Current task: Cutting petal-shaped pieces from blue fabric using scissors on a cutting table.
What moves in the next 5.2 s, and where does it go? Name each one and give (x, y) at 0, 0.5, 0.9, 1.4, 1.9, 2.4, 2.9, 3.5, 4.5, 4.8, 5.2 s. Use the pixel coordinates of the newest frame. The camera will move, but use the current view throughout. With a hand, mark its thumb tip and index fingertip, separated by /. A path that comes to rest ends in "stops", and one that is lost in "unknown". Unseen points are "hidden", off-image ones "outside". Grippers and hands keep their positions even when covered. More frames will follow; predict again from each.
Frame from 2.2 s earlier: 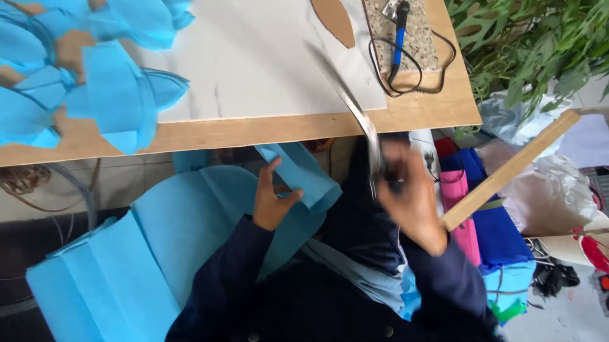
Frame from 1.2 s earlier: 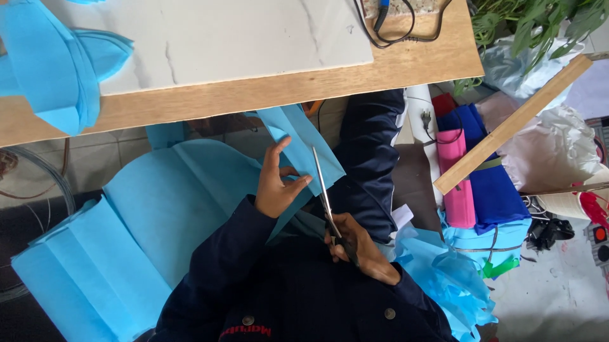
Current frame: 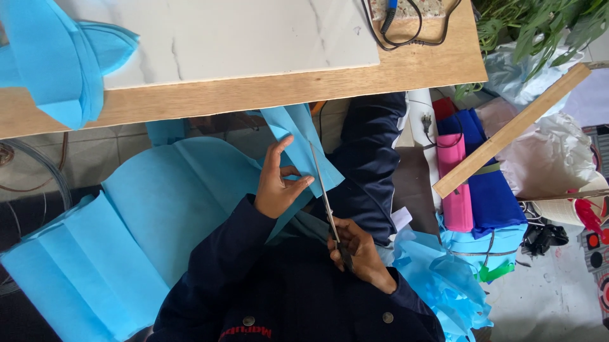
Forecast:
black-handled metal scissors: (329, 212) (331, 209) (330, 210) (329, 208) (328, 210) (330, 208) (327, 209) (332, 232) (325, 208) stops
folded blue fabric petal: (302, 163) (308, 172) (307, 171) (307, 172) (309, 177) (310, 181) (305, 181) (287, 171) (304, 186) stops
left hand: (310, 176)/(292, 138) (316, 186)/(302, 148) (315, 187)/(302, 147) (313, 183)/(300, 149) (308, 177)/(304, 155) (310, 178)/(305, 157) (308, 181)/(294, 147) (289, 172)/(277, 135) (307, 190)/(295, 147) stops
right hand: (329, 251)/(327, 221) (331, 248)/(329, 220) (331, 247)/(329, 220) (328, 250)/(329, 219) (330, 251)/(326, 219) (331, 250)/(327, 219) (328, 251)/(327, 220) (351, 277)/(331, 244) (327, 252)/(322, 222) stops

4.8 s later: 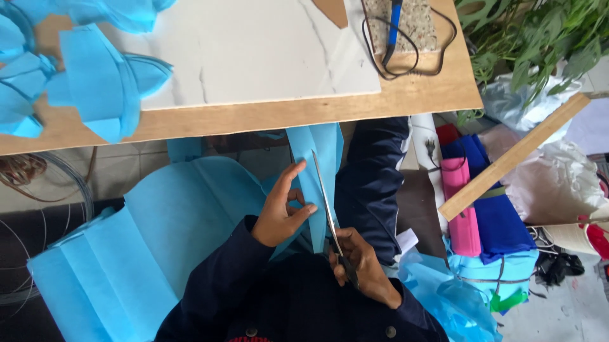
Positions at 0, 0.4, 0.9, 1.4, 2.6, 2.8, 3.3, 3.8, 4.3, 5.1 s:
black-handled metal scissors: (330, 222) (329, 221) (325, 219) (322, 221) (307, 227) (307, 226) (307, 228) (304, 232) stops
folded blue fabric petal: (311, 204) (310, 204) (306, 202) (301, 204) (288, 218) (290, 220) (287, 223) (277, 231) (279, 249) (273, 257)
left hand: (314, 204)/(305, 163) (312, 204)/(304, 162) (308, 199)/(300, 182) (303, 204)/(303, 185) (289, 218)/(288, 186) (291, 219)/(288, 185) (288, 223)/(287, 187) (278, 228)/(274, 189) (281, 246)/(280, 205) (272, 256)/(279, 212)
right hand: (335, 269)/(328, 239) (331, 268)/(328, 236) (324, 264)/(323, 230) (328, 270)/(322, 233) (314, 269)/(304, 238) (313, 271)/(303, 237) (309, 278)/(304, 236) (323, 290)/(307, 245) (318, 291)/(299, 246) (326, 293)/(302, 244)

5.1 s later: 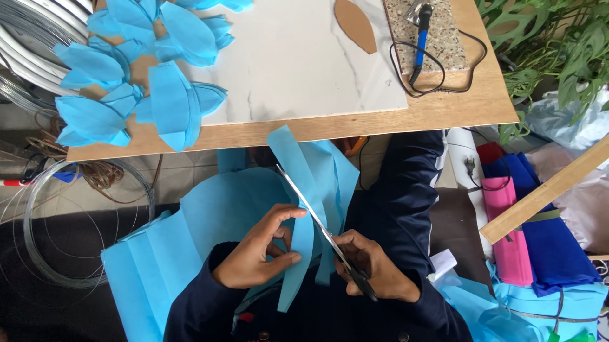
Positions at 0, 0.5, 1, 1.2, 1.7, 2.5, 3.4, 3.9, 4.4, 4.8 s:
black-handled metal scissors: (325, 233) (324, 233) (326, 235) (326, 234) (326, 235) (331, 240) (334, 240) (333, 242) (344, 221) (367, 94)
folded blue fabric petal: (301, 255) (298, 263) (293, 269) (293, 269) (292, 270) (285, 275) (284, 275) (284, 275) (285, 265) (297, 220)
left hand: (300, 254)/(308, 214) (299, 263)/(309, 222) (293, 268)/(306, 224) (292, 268)/(305, 224) (292, 272)/(307, 226) (286, 276)/(304, 231) (283, 280)/(303, 233) (284, 279)/(304, 234) (286, 266)/(299, 225) (297, 220)/(301, 191)
right hand: (348, 291)/(329, 247) (350, 292)/(328, 247) (358, 291)/(330, 243) (366, 293)/(332, 246) (363, 292)/(330, 246) (372, 291)/(333, 250) (366, 285)/(337, 252) (375, 290)/(336, 250) (372, 278)/(348, 229) (371, 131)/(376, 96)

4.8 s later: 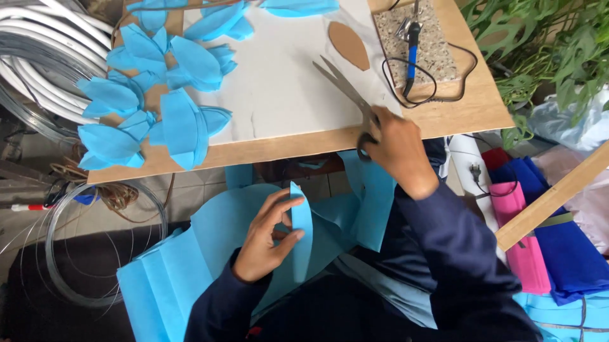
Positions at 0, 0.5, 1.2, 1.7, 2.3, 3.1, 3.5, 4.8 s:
black-handled metal scissors: (364, 107) (331, 73) (332, 78) stops
large blue fabric sheet: (226, 233) (226, 233) (226, 233) (226, 233) (226, 233) (226, 233) (226, 233) (251, 239)
folded blue fabric petal: (302, 231) (307, 198) (307, 188) (357, 170) (393, 175) (386, 184) (392, 185) (441, 218)
blue fabric petal with centre crease: hidden hidden (294, 175) (297, 181) (269, 117) (259, 90) (269, 75) (275, 84)
left hand: (302, 230)/(304, 202) (302, 200)/(291, 169) (297, 188)/(282, 163) (291, 182)/(265, 159) (277, 95)/(274, 92) (276, 95)/(282, 88) (278, 81)/(234, 49) (363, 179)/(360, 176)
right hand: (371, 142)/(373, 109) (338, 105)/(341, 86) (311, 206)/(319, 187) (356, 195)/(367, 198) (391, 200)/(399, 205) (385, 206)/(393, 210) (389, 209)/(394, 212) (441, 224)/(439, 226)

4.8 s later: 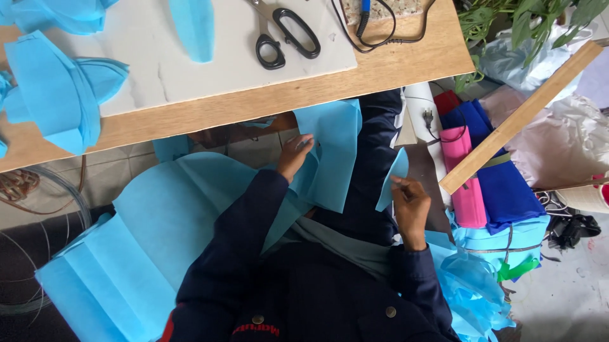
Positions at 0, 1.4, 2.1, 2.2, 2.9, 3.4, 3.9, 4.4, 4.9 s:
large blue fabric sheet: (195, 217) (222, 208) (218, 208) (220, 207) (220, 207) (225, 196) (240, 171) (238, 181) (233, 176)
folded blue fabric petal: (395, 177) (437, 178) (488, 185) (447, 178) (399, 121) (463, 131) (525, 208) (451, 190) hidden
left hand: (314, 137)/(311, 133) (379, 227)/(383, 193) (324, 208)/(338, 201) (335, 214)/(347, 208) (321, 189)/(329, 178) (303, 177)/(298, 167) (345, 117)/(345, 115) (362, 161)/(355, 169) (305, 154)/(292, 143)
right hand: (395, 183)/(393, 185) (427, 167)/(427, 175) (464, 202)/(457, 198) (441, 200)/(438, 199) (389, 135)/(380, 133) (462, 148)/(446, 136) (497, 217)/(496, 208) (445, 205)/(439, 197) (393, 226)/(377, 216)

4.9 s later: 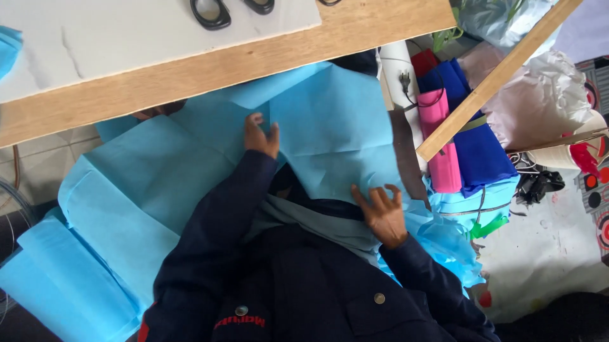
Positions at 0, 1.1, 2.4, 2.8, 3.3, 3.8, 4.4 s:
large blue fabric sheet: (195, 157) (206, 166) stops
folded blue fabric petal: hidden (428, 143) (413, 167) (419, 164) (418, 166) (420, 161) (420, 156)
left hand: (275, 126)/(260, 115) (300, 197)/(302, 194) (291, 194)/(283, 206) (291, 193)/(283, 205) (295, 194)/(286, 201) (294, 196)/(283, 192) (295, 195)/(292, 194)
right hand: (370, 199)/(353, 190) (416, 153)/(412, 146) (391, 174)/(398, 180) (400, 171)/(407, 176) (398, 169)/(404, 177) (400, 165)/(410, 171) (405, 162)/(412, 169)

